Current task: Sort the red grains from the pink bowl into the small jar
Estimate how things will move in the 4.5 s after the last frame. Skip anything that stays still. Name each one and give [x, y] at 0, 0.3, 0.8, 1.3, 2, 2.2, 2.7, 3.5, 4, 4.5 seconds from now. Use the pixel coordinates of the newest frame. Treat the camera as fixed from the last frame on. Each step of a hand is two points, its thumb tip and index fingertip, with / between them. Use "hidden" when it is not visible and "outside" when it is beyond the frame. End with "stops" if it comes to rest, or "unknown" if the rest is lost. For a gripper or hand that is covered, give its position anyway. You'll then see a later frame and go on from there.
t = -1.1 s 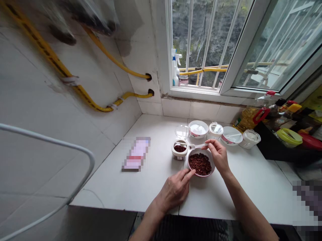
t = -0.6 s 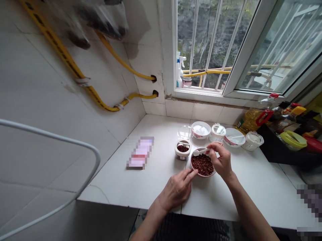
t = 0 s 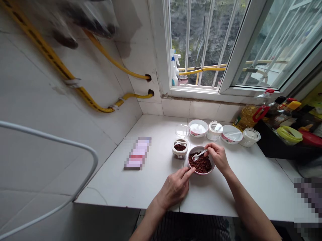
small white plastic spoon: [200, 155] [200, 154] [188, 145] [202, 151] [197, 154] [198, 153] [193, 142] [201, 154] stops
right hand: [208, 148]/[205, 150] [207, 147]/[205, 149] [195, 147]/[191, 146] [210, 147]/[206, 148] [204, 149]/[201, 151] [205, 147]/[203, 149] [205, 141]/[203, 141] [207, 149]/[203, 151] [205, 148]/[202, 151] [207, 147]/[205, 148]

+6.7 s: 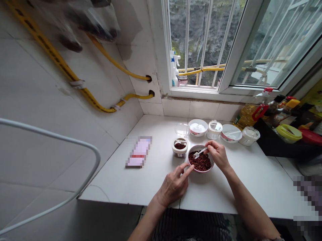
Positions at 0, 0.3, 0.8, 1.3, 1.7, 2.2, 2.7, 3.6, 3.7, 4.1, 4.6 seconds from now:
small white plastic spoon: [201, 152] [200, 152] [199, 153] [200, 153] [200, 152] [199, 150] [188, 144] [200, 152] [199, 151] [192, 142] [202, 149]
right hand: [208, 146]/[205, 147] [208, 146]/[205, 148] [205, 147]/[203, 149] [208, 146]/[205, 147] [207, 146]/[204, 148] [207, 144]/[206, 145] [198, 147]/[192, 148] [207, 145]/[205, 147] [207, 146]/[205, 147] [201, 141]/[199, 141] [208, 144]/[205, 146]

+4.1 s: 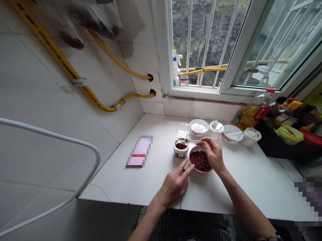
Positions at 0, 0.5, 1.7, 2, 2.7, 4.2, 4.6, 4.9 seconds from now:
small white plastic spoon: [193, 142] [203, 149] [201, 153] [201, 153] [199, 147] [202, 152] stops
right hand: [203, 142]/[200, 141] [210, 145]/[206, 147] [208, 147]/[205, 149] [208, 148]/[204, 150] [208, 142]/[205, 143] [209, 147]/[205, 149] stops

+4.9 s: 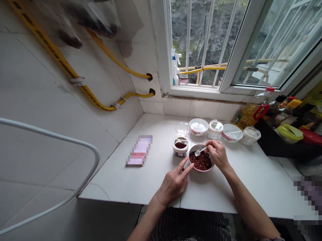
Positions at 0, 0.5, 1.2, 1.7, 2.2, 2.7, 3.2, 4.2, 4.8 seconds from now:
small white plastic spoon: [202, 151] [200, 151] [189, 143] [199, 152] [201, 150] [194, 140] [205, 148] [202, 151] [202, 150]
right hand: [208, 145]/[205, 147] [208, 145]/[205, 147] [199, 144]/[194, 145] [206, 147]/[202, 150] [209, 145]/[207, 146] [206, 140]/[203, 140] [211, 144]/[207, 147] [209, 146]/[206, 148] [211, 144]/[208, 145]

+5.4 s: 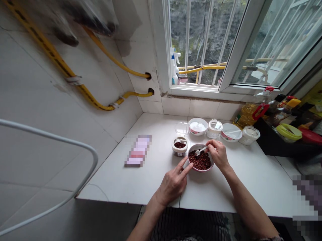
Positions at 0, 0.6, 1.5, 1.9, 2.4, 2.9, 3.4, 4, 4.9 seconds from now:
small white plastic spoon: [202, 150] [199, 151] [197, 143] [199, 151] [198, 152] [200, 149] [186, 144] [198, 150] [200, 149]
right hand: [209, 144]/[206, 147] [206, 146]/[203, 148] [206, 142]/[201, 143] [206, 146]/[202, 148] [205, 146]/[202, 148] [208, 144]/[206, 145] [194, 147]/[190, 147] [204, 146]/[201, 147] [207, 145]/[205, 146]

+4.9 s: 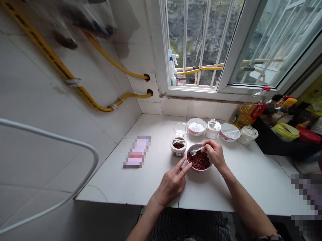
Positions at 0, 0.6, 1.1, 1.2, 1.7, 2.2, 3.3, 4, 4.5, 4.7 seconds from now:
small white plastic spoon: [198, 149] [198, 151] [198, 150] [198, 150] [188, 142] [196, 152] [184, 144] [196, 152] [198, 151] [198, 151]
right hand: [205, 144]/[203, 146] [205, 145]/[202, 147] [206, 145]/[203, 146] [206, 145]/[204, 145] [195, 143]/[191, 143] [203, 146]/[200, 148] [193, 147]/[187, 147] [202, 147]/[198, 149] [205, 145]/[202, 147] [205, 145]/[202, 148]

